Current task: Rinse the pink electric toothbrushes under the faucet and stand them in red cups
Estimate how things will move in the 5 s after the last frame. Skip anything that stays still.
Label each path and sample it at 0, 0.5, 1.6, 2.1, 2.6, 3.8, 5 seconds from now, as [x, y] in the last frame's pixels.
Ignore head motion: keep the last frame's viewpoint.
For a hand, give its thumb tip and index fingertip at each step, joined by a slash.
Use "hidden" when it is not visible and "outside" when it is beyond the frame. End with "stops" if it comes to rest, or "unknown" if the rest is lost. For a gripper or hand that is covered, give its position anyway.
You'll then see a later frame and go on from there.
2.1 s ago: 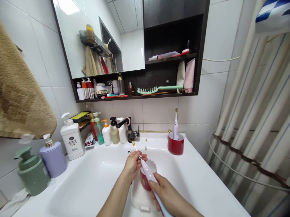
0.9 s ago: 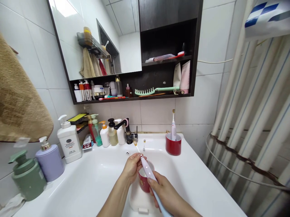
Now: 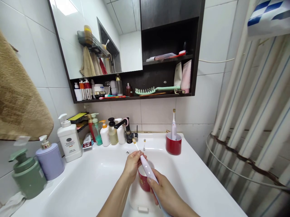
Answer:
pink and blue electric toothbrush: [150, 172] [149, 173] [153, 149] [145, 154] [147, 155] [154, 127] [154, 127]
red cup with gold ornament: [144, 179] [144, 179] [144, 179] [145, 183] [148, 176] [155, 139] [155, 139]
red cup with gold ornament: [174, 144] [174, 144] [174, 144] [174, 144] [174, 144] [174, 144] [177, 140]
left hand: [142, 151]/[143, 155] [143, 152]/[143, 156] [143, 162]/[144, 161] [141, 178]/[145, 171] [145, 174]/[149, 172] [150, 148]/[150, 141] [141, 141]/[151, 161]
right hand: [148, 177]/[144, 177] [147, 177]/[143, 176] [150, 149]/[150, 149] [141, 154]/[142, 155] [147, 156]/[146, 153] [159, 153]/[161, 145] [164, 135]/[164, 143]

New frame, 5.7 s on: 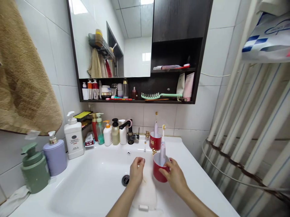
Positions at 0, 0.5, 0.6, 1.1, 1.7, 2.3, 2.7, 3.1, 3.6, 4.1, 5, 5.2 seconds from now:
pink electric toothbrush with patterned base: [163, 154] [142, 164] [142, 162] [152, 174] [150, 177] [149, 175] [148, 174] [148, 173] [148, 175] [148, 174] [148, 176] [148, 176]
red cup with gold ornament: [161, 169] [147, 179] [146, 179] [144, 181] stops
toothbrush head with yellow bristles: [164, 132] [137, 143] [138, 142] [141, 144] [137, 149] [138, 149] [136, 149] stops
left hand: [144, 159]/[144, 161] [144, 158]/[143, 155] [143, 156]/[142, 154] [147, 158]/[147, 155] [141, 155]/[143, 156] [142, 155]/[143, 155] [140, 155]/[140, 155] stops
right hand: [163, 168]/[163, 169] [148, 180]/[148, 181] [147, 181]/[147, 180] [153, 177]/[150, 178] [150, 179]/[149, 186] [151, 179]/[150, 187] [149, 178]/[149, 187] [150, 181]/[148, 181] [149, 180]/[149, 188] [149, 181]/[148, 186] [150, 181]/[150, 188] [150, 180]/[150, 189]

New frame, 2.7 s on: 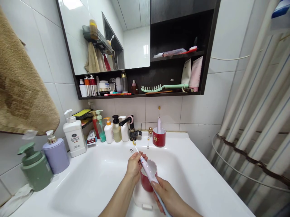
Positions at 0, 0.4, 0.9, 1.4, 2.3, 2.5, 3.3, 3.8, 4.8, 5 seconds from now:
right hand: [151, 179]/[151, 188] [152, 181]/[150, 181] [151, 180]/[151, 189] [151, 182]/[150, 187] [151, 182]/[152, 189] [151, 181]/[152, 190] [152, 183]/[152, 189] [152, 183]/[152, 191] [153, 183]/[151, 186] [153, 182]/[150, 182]

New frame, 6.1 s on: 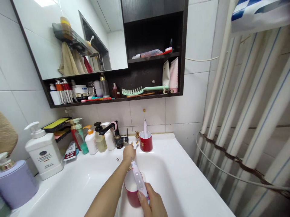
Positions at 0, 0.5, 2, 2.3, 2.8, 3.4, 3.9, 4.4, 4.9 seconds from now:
pink electric toothbrush with patterned base: [140, 182] [131, 201] [132, 197] [133, 193] [134, 192] stops
toothbrush head with dark bristles: [135, 147] [115, 160] [117, 159] [119, 157] stops
left hand: [135, 151]/[135, 150] [119, 163]/[118, 165] [123, 161]/[123, 166] [125, 163]/[126, 167] [126, 164]/[127, 166] [127, 166]/[128, 167] [125, 165]/[126, 167] [126, 165]/[127, 167] [127, 166]/[128, 168]
right hand: [140, 192]/[138, 188] [129, 210]/outside [130, 204]/[130, 210] [131, 201]/[130, 207] [133, 200]/[132, 206] [133, 199]/[131, 203] [132, 201]/[132, 205] [132, 201]/[131, 203] [133, 199]/[132, 201]

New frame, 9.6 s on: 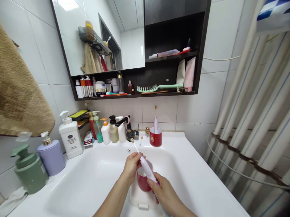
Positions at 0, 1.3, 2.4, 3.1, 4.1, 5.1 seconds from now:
pink electric toothbrush with patterned base: [149, 172] [148, 173] [148, 175] [154, 171] [147, 159] [174, 126]
red cup with gold ornament: [144, 178] [144, 178] [144, 178] [144, 178] [147, 187] [176, 142]
toothbrush head with dark bristles: [135, 145] [134, 146] [134, 147] [144, 134] [146, 137] [174, 112]
left hand: [143, 153]/[142, 155] [141, 152]/[141, 156] [140, 153]/[141, 156] [139, 150]/[143, 153] [146, 181]/[153, 180] [175, 141]/[177, 138]
right hand: [149, 179]/[146, 177] [148, 181]/[144, 179] [148, 180]/[147, 186] [152, 166]/[151, 173] [145, 160]/[144, 161] [172, 130]/[171, 130]

